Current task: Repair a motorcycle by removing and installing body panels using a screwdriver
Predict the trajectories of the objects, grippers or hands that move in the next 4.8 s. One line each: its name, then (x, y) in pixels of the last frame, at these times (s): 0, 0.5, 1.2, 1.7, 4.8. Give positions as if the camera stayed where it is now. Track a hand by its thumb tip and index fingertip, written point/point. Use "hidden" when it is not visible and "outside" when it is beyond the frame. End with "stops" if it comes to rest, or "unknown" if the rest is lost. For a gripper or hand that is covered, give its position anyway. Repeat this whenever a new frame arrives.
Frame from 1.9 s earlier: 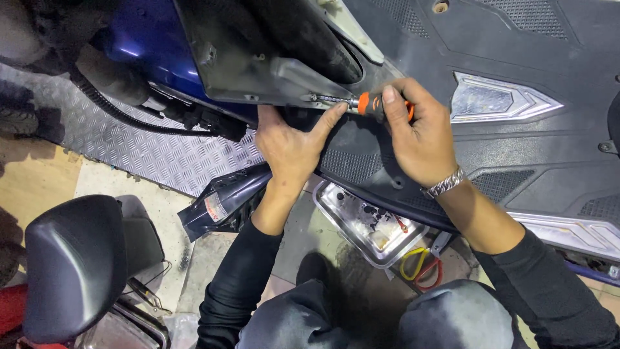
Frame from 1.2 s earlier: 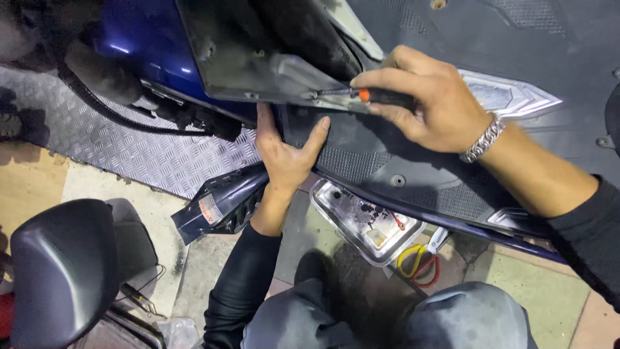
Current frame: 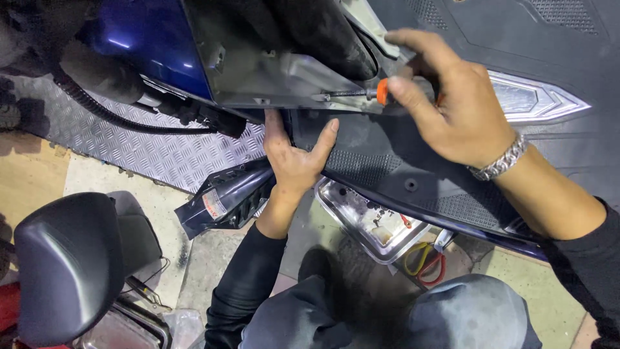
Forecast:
orange and black screwdriver: (384, 92) (414, 88) (380, 217) (375, 230) hidden
long blue and grey side skirt panel: (417, 214) (409, 215) (351, 210) (365, 193) (366, 218)
left hand: (334, 123)/(294, 96) (318, 164)/(306, 180) (316, 189)/(307, 180) (292, 201)/(288, 203) (251, 166)/(239, 134)
right hand: (393, 90)/(393, 30) (423, 106)/(418, 74) (365, 232)/(359, 222) (360, 239)/(361, 225) (382, 128)/(364, 114)

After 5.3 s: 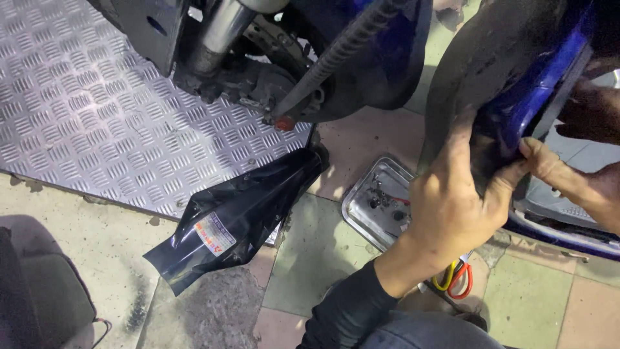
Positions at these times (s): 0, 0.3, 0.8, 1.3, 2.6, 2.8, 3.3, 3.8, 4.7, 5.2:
long blue and grey side skirt panel: (528, 227) (544, 229) (540, 209) (540, 215) (520, 204) (516, 196) (527, 192) (548, 208) (600, 248) (582, 233)
left hand: (513, 161)/(471, 107) (549, 163)/(491, 121) (553, 129)/(512, 80) (518, 121)/(490, 101) (515, 192)/(491, 159) (503, 181)/(461, 166) (447, 174)/(406, 123) (444, 180)/(407, 132) (447, 203)/(416, 171) (450, 198)/(419, 162)
right hand: (537, 145)/(553, 97) (566, 245)/(566, 209) outside outside/(617, 252) outside (613, 229)/(603, 238) (539, 208)/(562, 180) (562, 220)/(580, 193) (602, 257)/outside (556, 237)/(586, 214)

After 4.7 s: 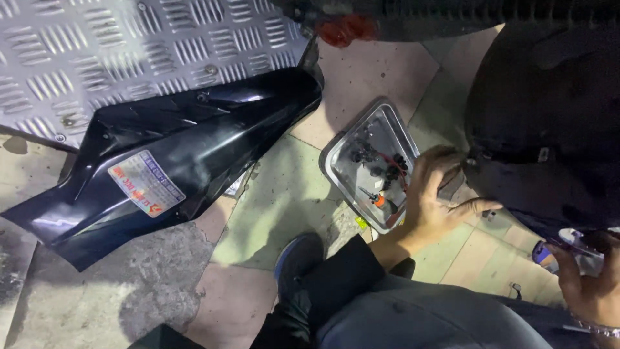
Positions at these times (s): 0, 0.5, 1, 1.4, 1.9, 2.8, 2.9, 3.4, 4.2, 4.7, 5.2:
long blue and grey side skirt panel: (567, 242) (573, 235) (556, 210) outside (579, 203) outside outside outside (590, 207) outside outside
left hand: (495, 203)/(467, 156) (497, 196)/(472, 145) (478, 179)/(461, 144) (536, 202)/(517, 117) outside (602, 239)/outside (603, 238)/outside (618, 236)/outside (604, 224)/outside outside unknown
right hand: (557, 246)/(592, 231) (551, 235)/(601, 226) (548, 183)/(601, 190) (578, 192)/outside (601, 229)/(584, 220) (599, 240)/(586, 242) (598, 240)/(585, 242) (605, 236)/(600, 241) (563, 230)/(566, 234) outside outside

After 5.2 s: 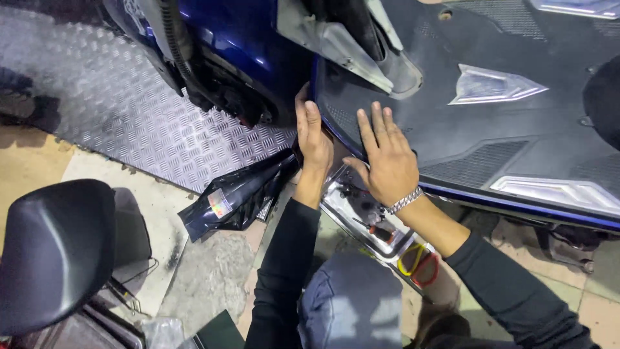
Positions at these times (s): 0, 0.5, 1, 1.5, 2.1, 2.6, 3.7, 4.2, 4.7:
orange and black screwdriver: (376, 231) (376, 231) (376, 231) (396, 227) (422, 85) (414, 77) (404, 75) (400, 75) (401, 71)
long blue and grey side skirt panel: (426, 188) (420, 162) (422, 162) (430, 148) (455, 132) (460, 132) (458, 131) (454, 130) (450, 134)
left hand: (313, 106)/(311, 84) (344, 118)/(322, 81) (343, 126)/(322, 86) (366, 102)/(323, 71) (371, 86)/(333, 78) (372, 95)/(332, 89) (371, 91)/(331, 87) stops
right hand: (344, 159)/(362, 112) (352, 140)/(374, 106) (387, 198)/(392, 185) (405, 230)/(404, 218) (440, 83)/(439, 61) (435, 68)/(433, 52) (425, 54)/(443, 69) (420, 58)/(429, 67) (416, 68)/(426, 39)

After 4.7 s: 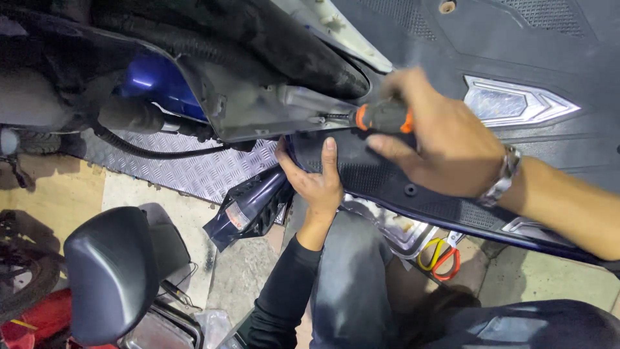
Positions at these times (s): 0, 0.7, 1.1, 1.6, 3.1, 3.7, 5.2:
orange and black screwdriver: (368, 117) (369, 118) (363, 122) (363, 120) (421, 281) (429, 289) (417, 282)
left hand: (331, 144)/(290, 134) (332, 145)/(290, 134) (331, 144)/(289, 134) (330, 146)/(287, 135) (373, 187)/(374, 180) (375, 260)/(380, 252) (381, 266)/(384, 258)
right hand: (376, 135)/(389, 91) (377, 125)/(384, 114) (373, 125)/(372, 107) (367, 122)/(364, 98) (419, 290)/(423, 280) (422, 304)/(430, 283) (423, 282)/(422, 278)

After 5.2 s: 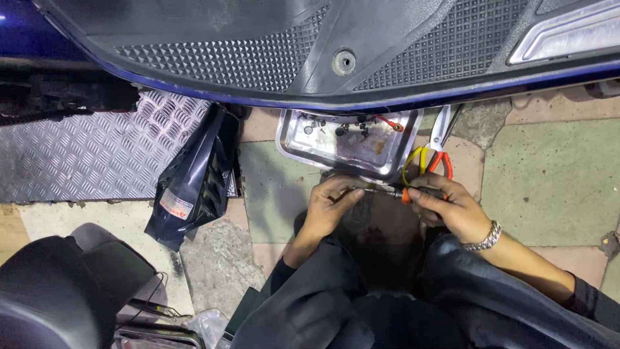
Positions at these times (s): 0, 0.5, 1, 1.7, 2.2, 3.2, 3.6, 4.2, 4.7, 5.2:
orange and black screwdriver: (408, 195) (426, 176) (435, 174) (441, 167) (438, 185) (390, 98) outside outside outside outside
long blue and grey side skirt panel: (373, 103) (373, 103) (373, 103) (373, 103) (373, 103) (373, 103) (341, 101) (345, 104) (351, 104) (342, 94)
left hand: (361, 193)/(362, 184) (377, 128)/(375, 119) (380, 130)/(375, 127) (382, 135)/(378, 132) (373, 182)/(374, 167) (233, 108)/(162, 76) (200, 35)/(138, 30) (210, 38)/(148, 42) (211, 41)/(147, 52) (213, 34)/(125, 28)
right hand: (413, 191)/(412, 188) (432, 172)/(434, 174) (440, 172)/(440, 172) (444, 170)/(447, 164) (439, 198)/(447, 177) (416, 121)/(396, 77) (270, 1)/outside outside outside outside

